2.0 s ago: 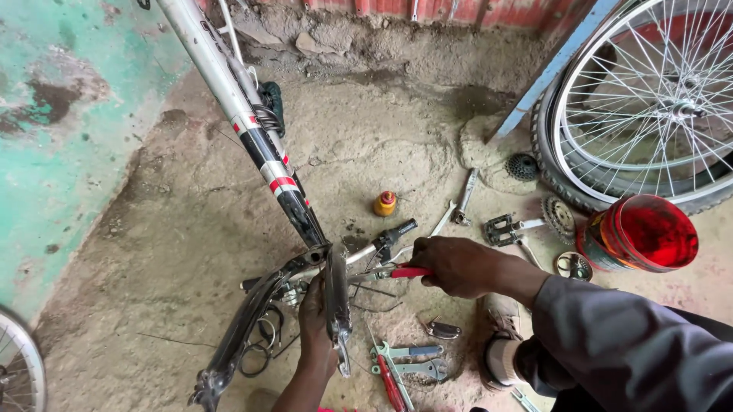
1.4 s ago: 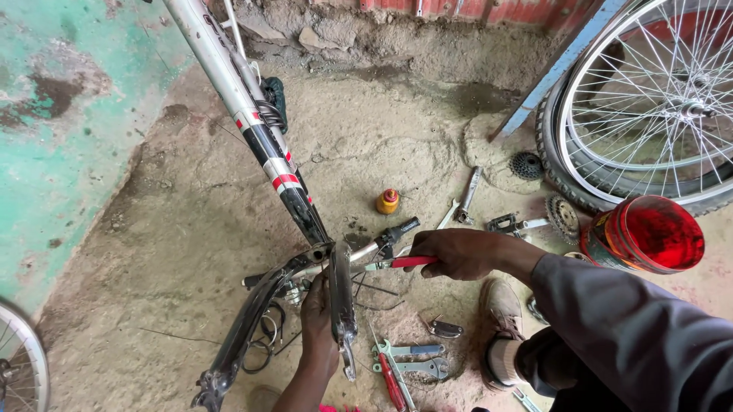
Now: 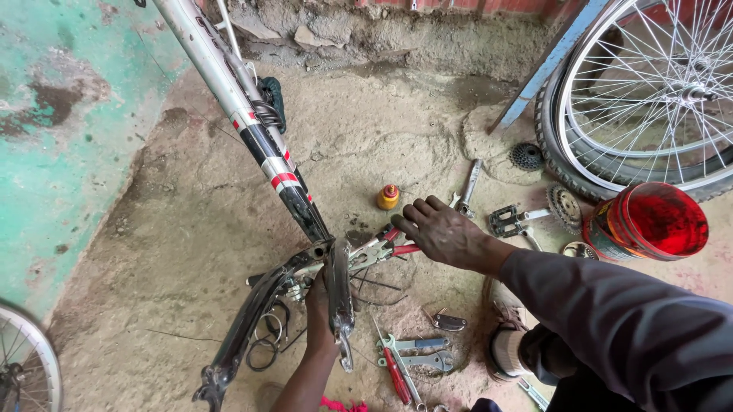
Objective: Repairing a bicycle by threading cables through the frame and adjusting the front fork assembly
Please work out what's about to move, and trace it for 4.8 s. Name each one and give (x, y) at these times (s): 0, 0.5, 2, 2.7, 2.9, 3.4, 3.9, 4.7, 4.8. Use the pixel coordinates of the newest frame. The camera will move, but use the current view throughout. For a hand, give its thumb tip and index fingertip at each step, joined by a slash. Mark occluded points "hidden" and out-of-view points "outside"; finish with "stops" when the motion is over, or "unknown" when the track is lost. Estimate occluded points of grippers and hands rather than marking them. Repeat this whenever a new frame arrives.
red-handled cable cutters: (378, 250) (440, 296) (364, 304) stops
small black and metal cable mechanism: hidden hidden (342, 294) (344, 285) (347, 276) (349, 271) (334, 296) (349, 303) (349, 301)
left hand: (331, 275)/(344, 269) (329, 271)/(345, 281) (329, 274)/(333, 281) (328, 290)/(337, 288) (326, 297)/(334, 297) (328, 296)/(333, 299) (331, 285)/(331, 280) (325, 293)/(328, 285) (322, 293)/(325, 283)
right hand: (410, 237)/(404, 220) (453, 304)/(454, 289) (317, 280)/(317, 277) (350, 261)/(345, 258) (346, 255)/(346, 254) (346, 253)/(346, 251) (344, 269)/(341, 268) (349, 285)/(349, 281) (363, 292)/(363, 288)

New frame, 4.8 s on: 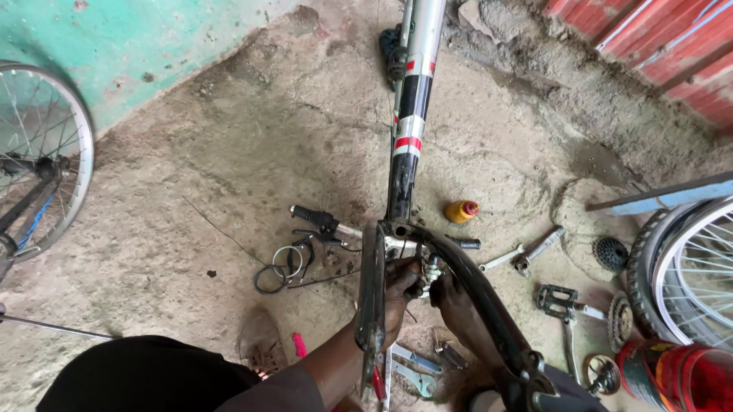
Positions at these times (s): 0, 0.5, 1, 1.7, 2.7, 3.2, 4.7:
red-handled cable cutters: (427, 298) (427, 298) (427, 298) (427, 298) (427, 298) (427, 298) (435, 282)
small black and metal cable mechanism: (417, 287) (416, 284) (427, 283) hidden hidden hidden (423, 267)
left hand: (415, 271)/(417, 262) (423, 260)/(423, 258) (424, 255)/(432, 258) (417, 254)/(411, 256) (423, 249)/(423, 248) (429, 249)/(429, 249) (430, 246)/(432, 248)
right hand: (425, 285)/(421, 280) (423, 300)/(425, 303) (420, 341)/(424, 346) (460, 252)/(436, 258) (461, 254)/(459, 263) (457, 247)/(446, 271) (446, 276)/(437, 275)

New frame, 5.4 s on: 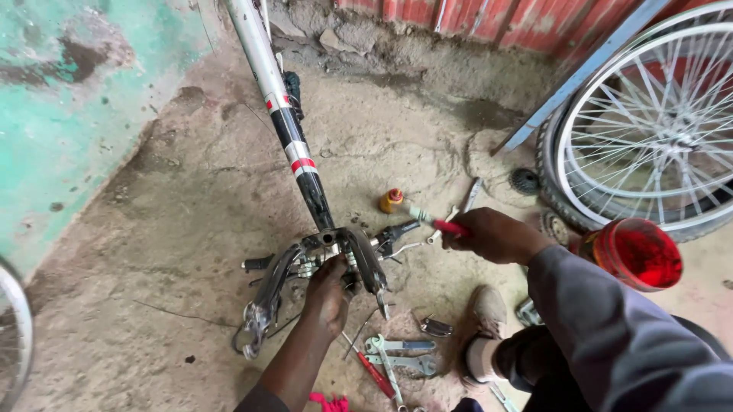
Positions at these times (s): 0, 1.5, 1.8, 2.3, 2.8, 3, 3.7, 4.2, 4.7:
red-handled cable cutters: (436, 223) (407, 237) (413, 295) (403, 311) stops
thin black bicycle cable: hidden (386, 265) (386, 267) (375, 285) stops
left hand: (342, 256)/(343, 261) (352, 262)/(351, 256) (351, 267)/(352, 261) (353, 269)/(353, 264) (355, 267)/(353, 262) (355, 268)/(353, 262) (354, 261)/(354, 256) stops
right hand: (451, 236)/(450, 241) (433, 236)/(432, 240) (445, 288)/(427, 284) (368, 248)/(369, 256) (378, 242)/(376, 255) (373, 244)/(375, 244) (374, 249)/(377, 245) (377, 255)/(377, 245) (377, 248)/(374, 241)

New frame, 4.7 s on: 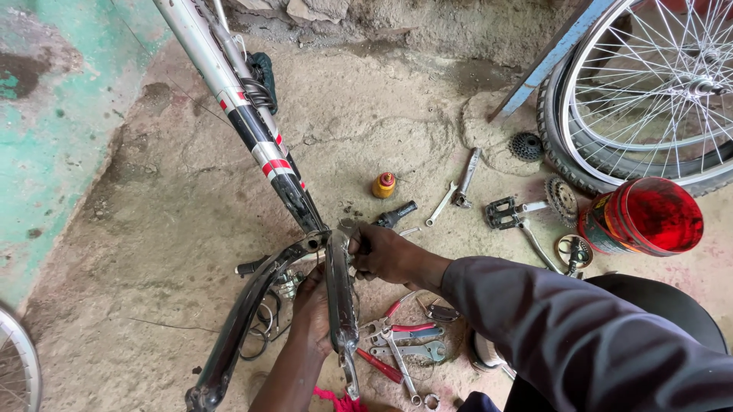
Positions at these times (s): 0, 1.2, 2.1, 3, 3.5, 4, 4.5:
thin black bicycle cable: (356, 298) (370, 274) (357, 296) (357, 298) (356, 287) (354, 276) (369, 278)
right hand: (355, 261)/(352, 253) (356, 226)/(355, 211) (349, 262)/(350, 262) (349, 261)/(358, 265) (352, 257)/(363, 264) (353, 257)/(364, 263) (353, 261)/(363, 269)

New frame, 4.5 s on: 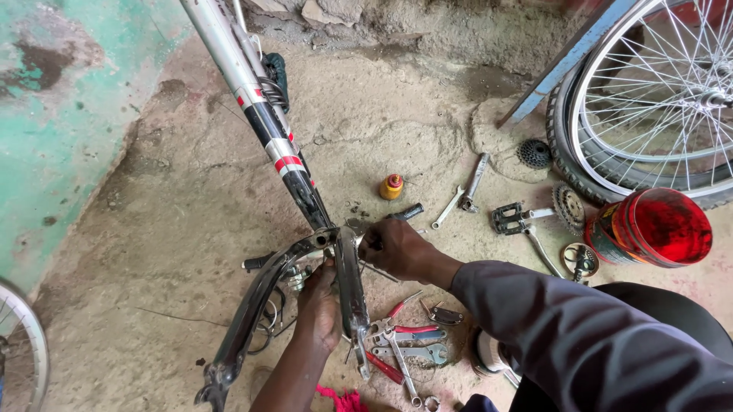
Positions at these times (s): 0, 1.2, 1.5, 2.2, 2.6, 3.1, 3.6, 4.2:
small black and metal cable mechanism: hidden (344, 386) outside (346, 407) (343, 406) outside outside outside
thin black bicycle cable: (379, 272) (356, 348) (359, 364) (357, 361) (346, 368) (333, 380) (331, 379) (329, 393)
left hand: (330, 266)/(340, 261) (324, 379)/(333, 364) outside/(333, 408) (338, 402)/(335, 380) (335, 388)/(332, 388) (350, 400)/(357, 403) (351, 395)/(354, 395) (348, 399)/(356, 397)
right hand: (364, 256)/(374, 263) (384, 376)/(390, 376) (389, 409)/(385, 405) (387, 404)/(379, 399) (372, 408)/(376, 396) outside/(363, 403) outside/(356, 399) outside/(355, 411)

